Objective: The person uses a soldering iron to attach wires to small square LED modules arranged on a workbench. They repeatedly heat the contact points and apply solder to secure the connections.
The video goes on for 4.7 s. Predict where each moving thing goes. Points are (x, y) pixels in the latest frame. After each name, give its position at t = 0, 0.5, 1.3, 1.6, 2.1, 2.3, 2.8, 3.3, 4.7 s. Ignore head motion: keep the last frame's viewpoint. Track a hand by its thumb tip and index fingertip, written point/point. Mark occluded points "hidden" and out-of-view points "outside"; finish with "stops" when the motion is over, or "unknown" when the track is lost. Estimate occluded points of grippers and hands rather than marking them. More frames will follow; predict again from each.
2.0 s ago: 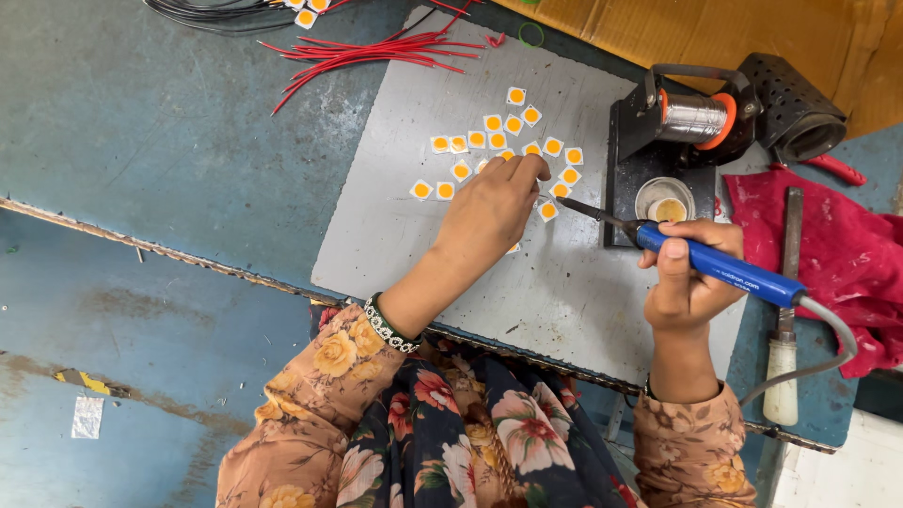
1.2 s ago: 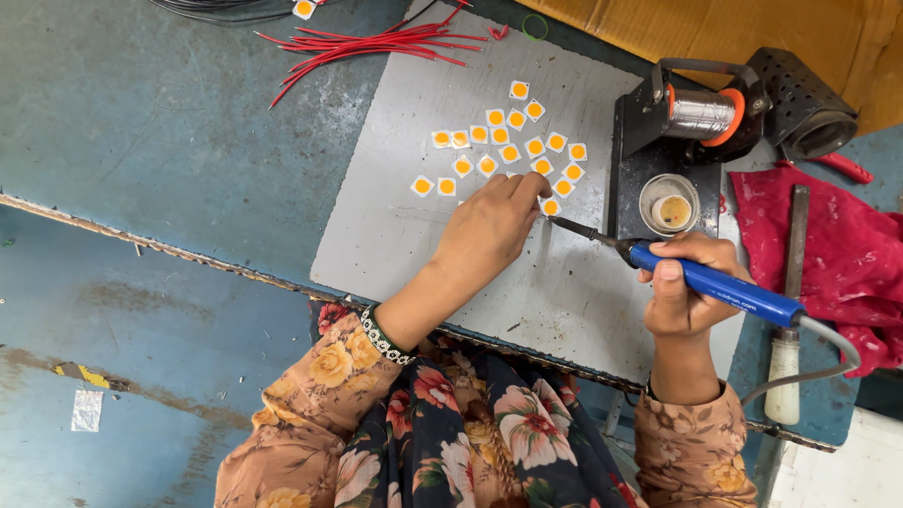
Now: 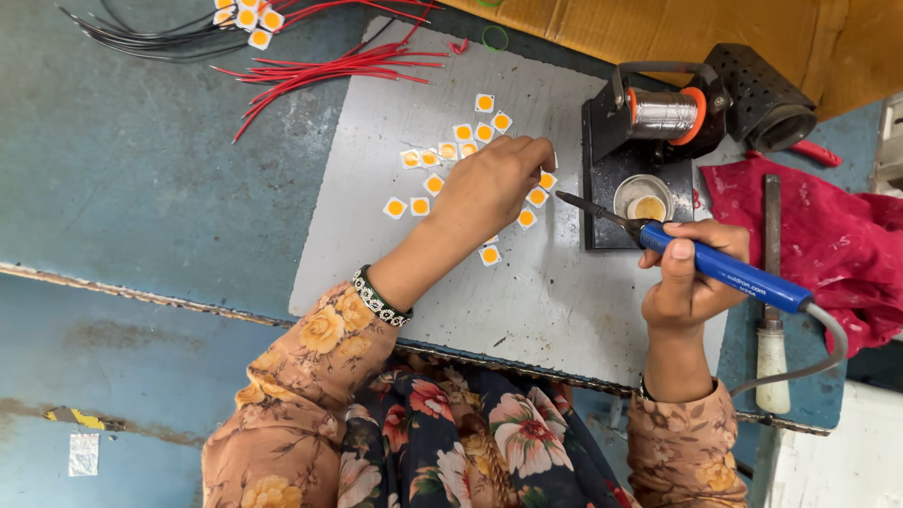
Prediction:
blue soldering iron: (694, 254) (677, 258) (658, 285) (658, 284) (675, 281) (670, 276) (659, 272) (648, 278) (625, 281)
thin piece of solder wire: (545, 189) (537, 187) (543, 189) (540, 192) (528, 194) (524, 196) (522, 194) (521, 196) (516, 184)
left hand: (535, 177)/(543, 167) (532, 172)/(540, 162) (529, 180)/(543, 166) (524, 182)/(542, 168) (513, 170)/(520, 163) (498, 184)/(512, 184) (500, 183)/(518, 163) (502, 181)/(520, 164) (505, 161)/(510, 155)
right hand: (682, 242)/(685, 232) (664, 249)/(670, 232) (630, 275)/(648, 252) (631, 274)/(650, 252) (655, 277)/(670, 250) (657, 273)/(667, 247) (644, 274)/(656, 247) (628, 277)/(641, 250) (594, 270)/(610, 255)

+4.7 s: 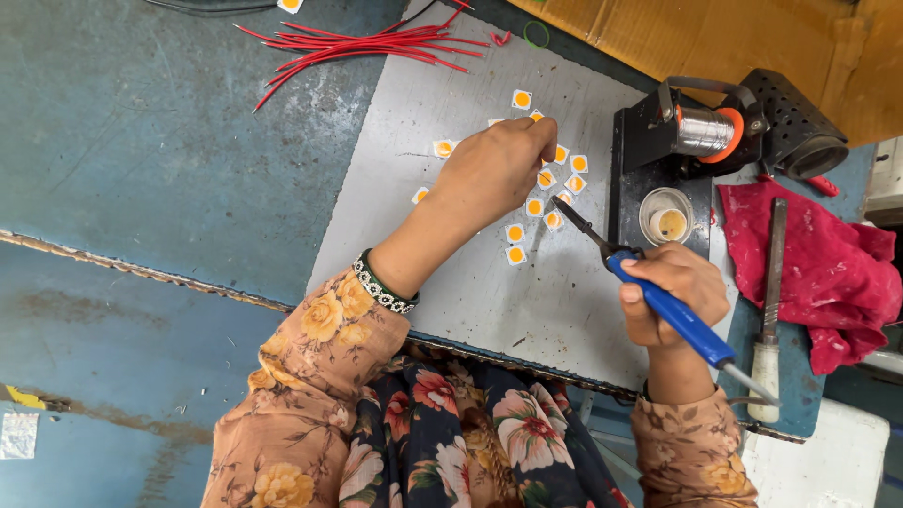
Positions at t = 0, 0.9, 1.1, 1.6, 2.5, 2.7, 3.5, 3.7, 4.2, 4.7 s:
blue soldering iron: (652, 292) (721, 250) (718, 246) (705, 247) (694, 254) (694, 255) (681, 265) (679, 265) (688, 265) (714, 237)
thin piece of solder wire: (543, 182) (570, 170) (573, 172) (573, 174) (572, 174) (571, 174) (549, 179) (549, 180) (549, 172) (561, 167)
left hand: (535, 158)/(541, 152) (559, 162)/(565, 144) (564, 164)/(571, 148) (564, 166)/(571, 149) (560, 165)/(570, 152) (558, 161)/(568, 148) (537, 171)/(540, 169) (535, 171)/(539, 169) (537, 164)/(543, 161) (553, 143)/(562, 141)
right hand: (622, 279)/(638, 264) (708, 237)/(708, 227) (702, 232)/(703, 222) (688, 234)/(692, 223) (677, 240)/(682, 227) (680, 242)/(685, 228) (662, 256)/(670, 237) (660, 255)/(668, 236) (670, 258)/(678, 235) (700, 229)/(708, 215)

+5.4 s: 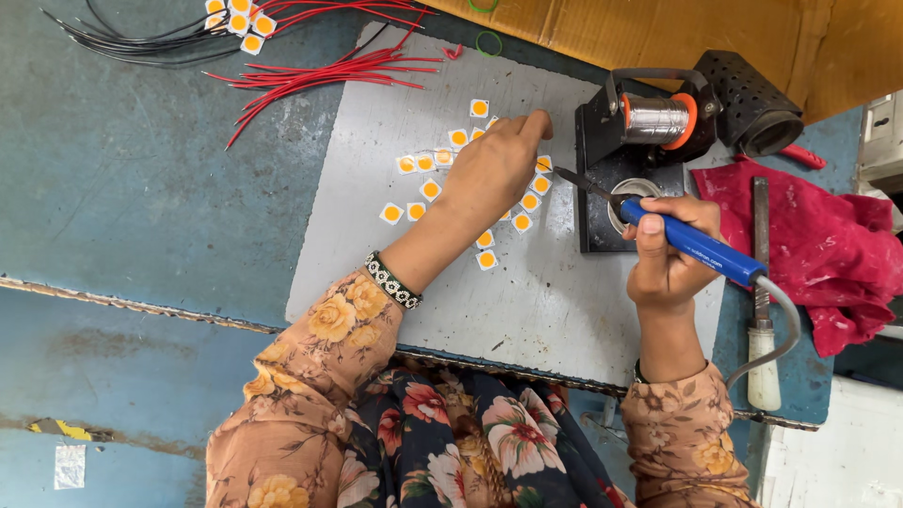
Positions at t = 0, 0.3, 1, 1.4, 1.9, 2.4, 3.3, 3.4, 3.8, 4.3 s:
blue soldering iron: (669, 230) (660, 231) (660, 227) (648, 229) (636, 230) (747, 177) (651, 185) (650, 186) (647, 189) (662, 192)
thin piece of solder wire: (543, 165) (542, 167) (522, 153) (524, 154) (526, 156) (523, 153) (519, 149) stops
left hand: (520, 151)/(538, 132) (519, 153)/(538, 134) (506, 145)/(512, 124) (510, 145)/(516, 125) (508, 145)/(518, 125) (498, 136)/(503, 135) (504, 131)/(514, 110) (503, 131)/(514, 110) (501, 134)/(515, 111) (499, 129)/(508, 106)
right hand: (648, 216)/(656, 205) (641, 218)/(649, 206) (644, 221)/(656, 204) (629, 223)/(642, 202) (617, 227)/(630, 206) (735, 165)/(733, 155) (630, 170)/(636, 173) (630, 171)/(635, 174) (623, 175)/(630, 175) (642, 181)/(648, 178)

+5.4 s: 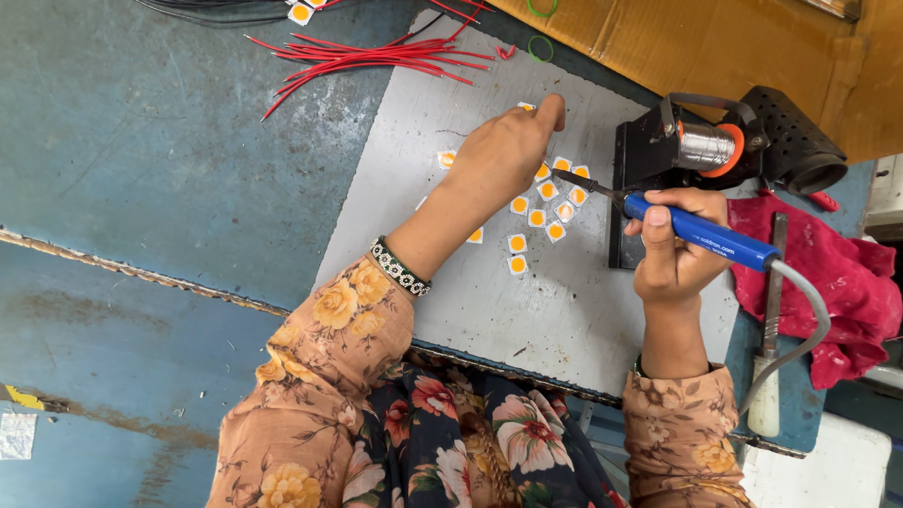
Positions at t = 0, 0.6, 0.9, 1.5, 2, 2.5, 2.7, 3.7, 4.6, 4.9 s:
blue soldering iron: (674, 223) (673, 220) (665, 220) (684, 233) (669, 237) (656, 240) (677, 237) (683, 157) (645, 148) (650, 151)
thin piece of solder wire: (546, 165) (541, 157) (539, 155) (536, 167) (534, 176) (533, 178) hidden hidden (523, 105) (525, 105)
left hand: (529, 143)/(549, 120) (525, 130)/(540, 107) (521, 136)/(539, 113) (521, 143)/(534, 118) (515, 154)/(535, 130) (517, 154)/(538, 131) (520, 133)/(535, 110) (509, 85)/(520, 69) (507, 84)/(514, 64) (508, 85)/(515, 62)
right hand: (655, 209)/(663, 202) (659, 210)/(665, 198) (648, 209)/(655, 196) (667, 223)/(673, 207) (652, 228)/(658, 212) (635, 229)/(644, 214) (661, 228)/(669, 210) (668, 142)/(669, 140) (624, 133)/(631, 135) (629, 137)/(635, 137)

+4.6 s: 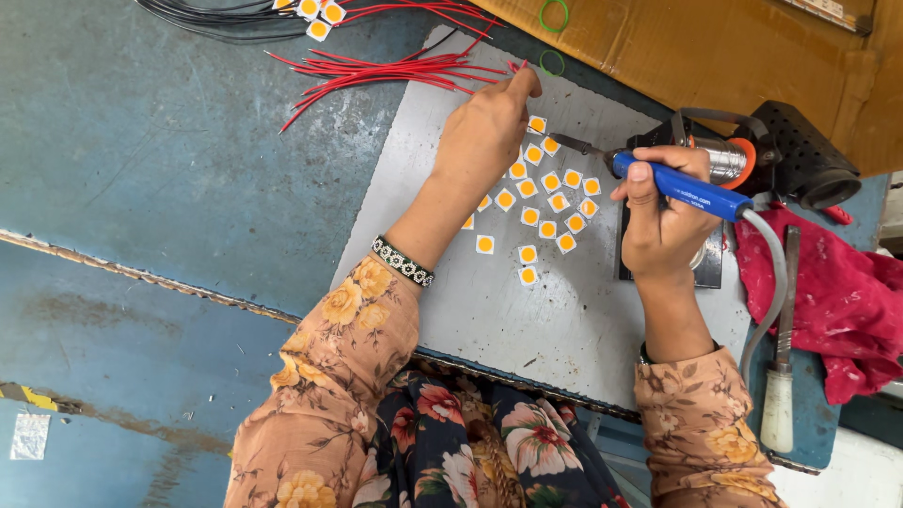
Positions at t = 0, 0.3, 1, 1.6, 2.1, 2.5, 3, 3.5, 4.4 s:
blue soldering iron: (657, 178) (663, 180) (670, 201) (665, 201) (667, 184) (664, 184) (662, 186) (660, 186) (671, 178)
thin piece of solder wire: (536, 131) (538, 131) (540, 146) (541, 146) (541, 123) (540, 127) (542, 129) (541, 130) (525, 103)
right hand: (637, 163)/(643, 164) (643, 167)/(648, 166) (650, 187)/(654, 187) (648, 187)/(654, 183) (648, 168)/(654, 163) (644, 168)/(652, 164) (642, 172)/(650, 166) (640, 172)/(648, 166) (654, 167)/(663, 159)

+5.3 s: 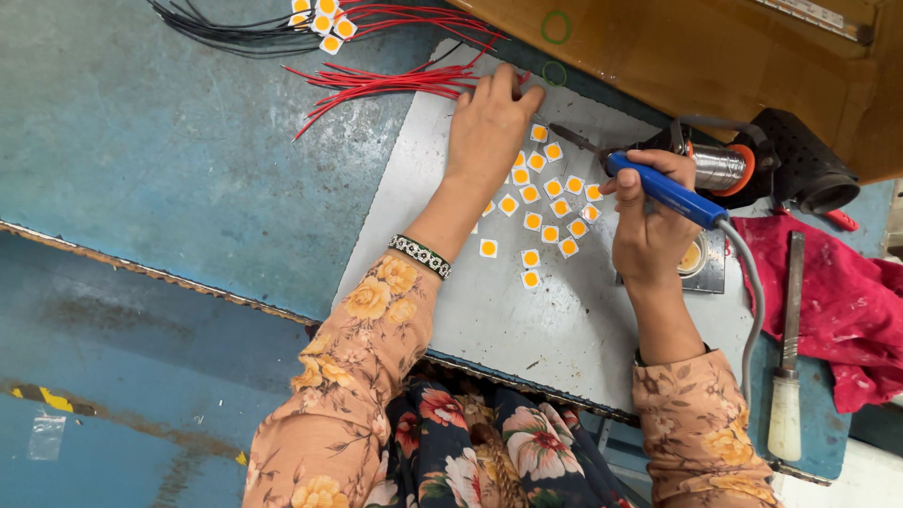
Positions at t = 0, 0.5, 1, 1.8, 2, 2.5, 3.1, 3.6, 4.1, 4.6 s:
blue soldering iron: (646, 179) (636, 178) (634, 179) (643, 181) (642, 180) (636, 182) (655, 188) (633, 188) (623, 192) (659, 187)
thin piece of solder wire: (540, 117) (538, 121) (539, 123) (534, 118) (539, 119) (538, 122) (518, 133) (521, 131) (520, 133) (524, 122)
left hand: (516, 111)/(529, 97) (518, 114)/(532, 99) (518, 115)/(533, 100) (508, 111)/(519, 103) (518, 115)/(528, 108) (519, 116)/(527, 107) (504, 121)/(506, 115) (505, 121)/(509, 117) (506, 122)/(510, 119) (517, 118)/(511, 109)
right hand: (623, 169)/(636, 158) (613, 171)/(627, 160) (611, 169)/(624, 160) (622, 173)/(635, 162) (621, 171)/(634, 161) (613, 174)/(626, 163) (634, 180)/(644, 167) (614, 181)/(624, 168) (603, 184)/(616, 172) (641, 180)/(651, 167)

